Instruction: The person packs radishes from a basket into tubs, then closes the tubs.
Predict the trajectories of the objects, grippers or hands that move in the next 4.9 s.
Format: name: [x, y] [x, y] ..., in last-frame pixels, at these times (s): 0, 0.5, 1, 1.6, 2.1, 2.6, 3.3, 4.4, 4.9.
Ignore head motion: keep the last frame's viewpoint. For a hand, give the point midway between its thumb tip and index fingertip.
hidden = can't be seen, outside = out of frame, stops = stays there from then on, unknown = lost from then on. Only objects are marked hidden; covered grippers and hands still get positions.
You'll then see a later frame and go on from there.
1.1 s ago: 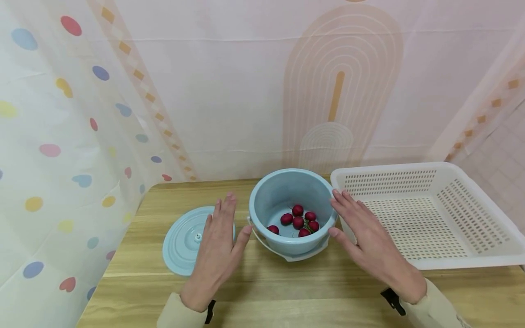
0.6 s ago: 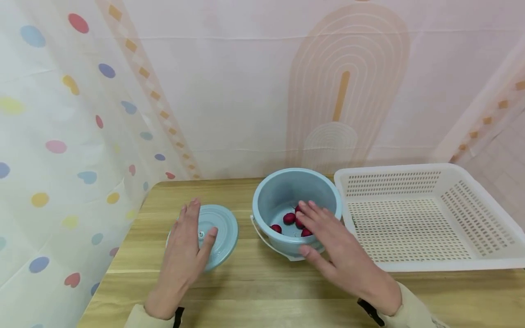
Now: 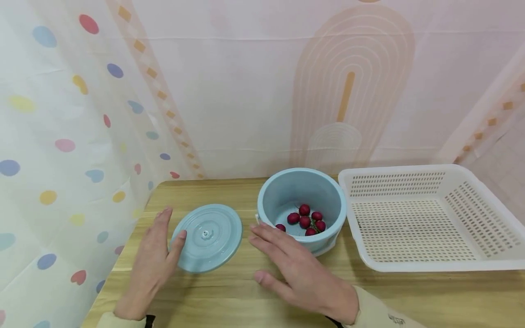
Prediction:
round light blue bucket lid: [207, 237] [207, 237] [207, 237] [206, 237] [205, 236] [199, 235] [182, 235] [206, 223] [237, 218]
left hand: [168, 217] [164, 224] [166, 227] [169, 231] [166, 226] [153, 231] [135, 225] [148, 216] [178, 211]
right hand: [241, 254] [217, 249] [221, 237] [223, 232] [227, 227] [225, 224] [213, 228] [242, 219] [273, 213]

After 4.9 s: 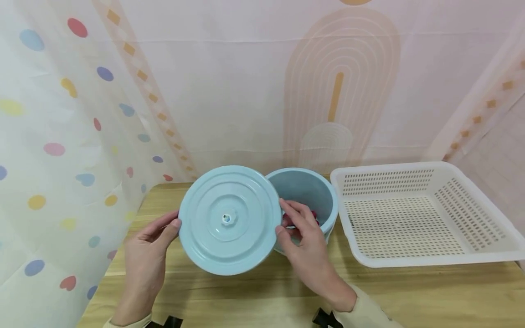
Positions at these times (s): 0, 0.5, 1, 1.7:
round light blue bucket lid: [229, 220] [255, 214] [276, 208] [292, 200]
left hand: [169, 213] [195, 210] [218, 206] [239, 198]
right hand: [266, 213] [291, 205] [310, 197] [323, 192]

